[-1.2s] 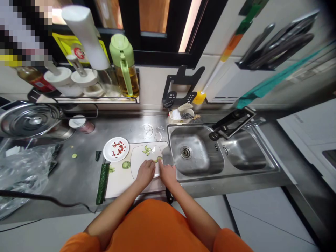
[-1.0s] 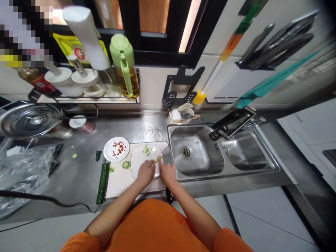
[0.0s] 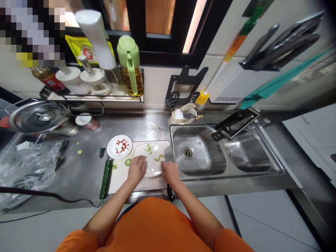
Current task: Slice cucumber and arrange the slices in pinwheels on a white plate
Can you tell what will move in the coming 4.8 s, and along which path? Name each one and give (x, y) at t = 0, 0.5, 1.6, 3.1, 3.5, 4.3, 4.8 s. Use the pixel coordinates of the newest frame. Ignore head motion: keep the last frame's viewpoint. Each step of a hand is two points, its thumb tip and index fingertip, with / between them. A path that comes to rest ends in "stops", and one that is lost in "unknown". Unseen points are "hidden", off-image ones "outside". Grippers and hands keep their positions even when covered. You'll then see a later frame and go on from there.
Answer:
thin cucumber slice: hidden (127, 163) (152, 165) (159, 160) (160, 158) stops
left hand: (144, 162)/(146, 157) (127, 162)/(126, 159) (153, 166)/(151, 165) (158, 160)/(157, 158) (155, 156)/(157, 156) stops
right hand: (164, 166)/(162, 164) (157, 169)/(157, 171) (154, 164)/(153, 166) (162, 162)/(160, 164) (163, 160)/(162, 161) stops

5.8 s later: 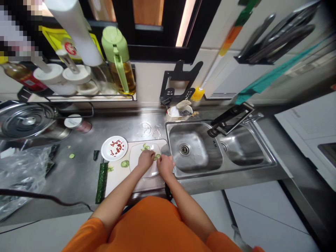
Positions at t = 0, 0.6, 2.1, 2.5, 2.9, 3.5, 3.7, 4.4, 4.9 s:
thin cucumber slice: hidden hidden (124, 163) (128, 162) (145, 167) stops
left hand: (153, 155)/(154, 157) (133, 155)/(134, 154) (121, 163)/(122, 161) (128, 163)/(127, 163) (144, 167)/(144, 167) (146, 163)/(146, 166) (146, 165)/(146, 163) (144, 166)/(146, 168) (144, 166)/(144, 165)
right hand: (160, 159)/(160, 160) (161, 163)/(161, 165) (153, 171)/(154, 174) (151, 169)/(150, 170) (148, 165)/(146, 166) (150, 167)/(148, 169) (151, 167)/(149, 169) (151, 170)/(149, 168) (149, 169)/(149, 170)

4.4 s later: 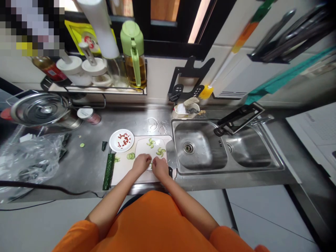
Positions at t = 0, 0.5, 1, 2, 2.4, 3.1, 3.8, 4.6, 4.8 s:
thin cucumber slice: hidden hidden hidden hidden hidden (129, 156) (148, 159) stops
left hand: (149, 160)/(151, 161) (149, 160)/(149, 159) (147, 163)/(151, 163) (146, 167)/(152, 164) (135, 159)/(137, 155) (129, 157)/(127, 156) (149, 159)/(147, 158) (149, 159)/(148, 157) (148, 160)/(147, 160)
right hand: (155, 164)/(153, 162) (153, 162)/(153, 164) (156, 169)/(152, 166) (154, 172)/(151, 169) (156, 172)/(152, 168) (156, 171)/(153, 168) (151, 158)/(149, 158) (154, 159)/(153, 160) (154, 159)/(153, 160)

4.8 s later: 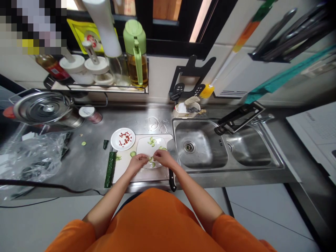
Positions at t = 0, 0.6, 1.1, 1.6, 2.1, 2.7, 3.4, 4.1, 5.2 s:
thin cucumber slice: hidden hidden hidden hidden hidden hidden (133, 153) (132, 154) (148, 156)
left hand: (149, 159)/(148, 158) (148, 164)/(149, 162) (148, 164)/(150, 163) (149, 163)/(149, 162) (149, 164)/(151, 165) (148, 164)/(151, 164) (133, 155)/(132, 153) (133, 154)/(132, 154) (146, 151)/(148, 156)
right hand: (155, 157)/(154, 158) (155, 159)/(154, 159) (155, 159)/(154, 160) (154, 158)/(154, 160) (156, 159)/(156, 161) (158, 160)/(157, 162) (160, 162)/(159, 163) (160, 163)/(158, 164) (151, 154)/(150, 156)

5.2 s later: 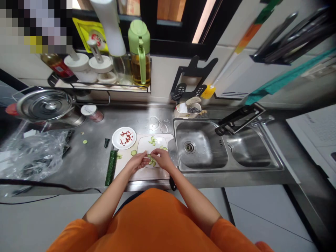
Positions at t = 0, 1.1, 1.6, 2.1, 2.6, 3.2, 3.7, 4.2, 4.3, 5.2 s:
thin cucumber slice: (149, 155) (142, 152) stops
thin cucumber slice: (134, 153) (134, 153) (134, 153) (134, 153) (134, 153) (134, 153) (134, 153) (141, 157) (146, 158) (145, 157)
left hand: (147, 150)/(148, 155) (138, 152)/(139, 152) (138, 152)/(138, 149) (141, 159)/(143, 152) (141, 159)/(143, 153) (132, 154)/(133, 150) (133, 154)/(132, 152) (142, 157)/(140, 157) (145, 159)/(143, 159) (144, 152)/(145, 157)
right hand: (152, 154)/(150, 155) (146, 148)/(145, 150) (145, 147)/(145, 149) (148, 156)/(145, 151) (148, 156)/(144, 151) (150, 156)/(147, 151) (153, 160)/(150, 156) (149, 159)/(147, 156) stops

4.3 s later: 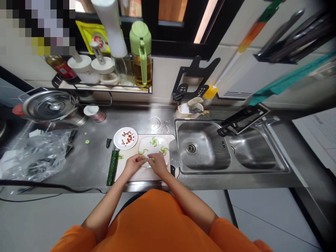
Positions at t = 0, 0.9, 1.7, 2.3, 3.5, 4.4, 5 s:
thin cucumber slice: (148, 159) (146, 158) (144, 151) stops
left hand: (147, 159)/(145, 160) (146, 152)/(146, 157) (142, 149)/(142, 148) (142, 148)/(143, 147) (142, 148)/(143, 146) (139, 146)/(141, 146) (120, 136)/(121, 134)
right hand: (149, 159)/(147, 156) (149, 157)/(148, 158) (148, 153)/(147, 152) (148, 151)/(147, 152) (147, 151)/(146, 152) (148, 153)/(148, 152) (151, 155)/(150, 154)

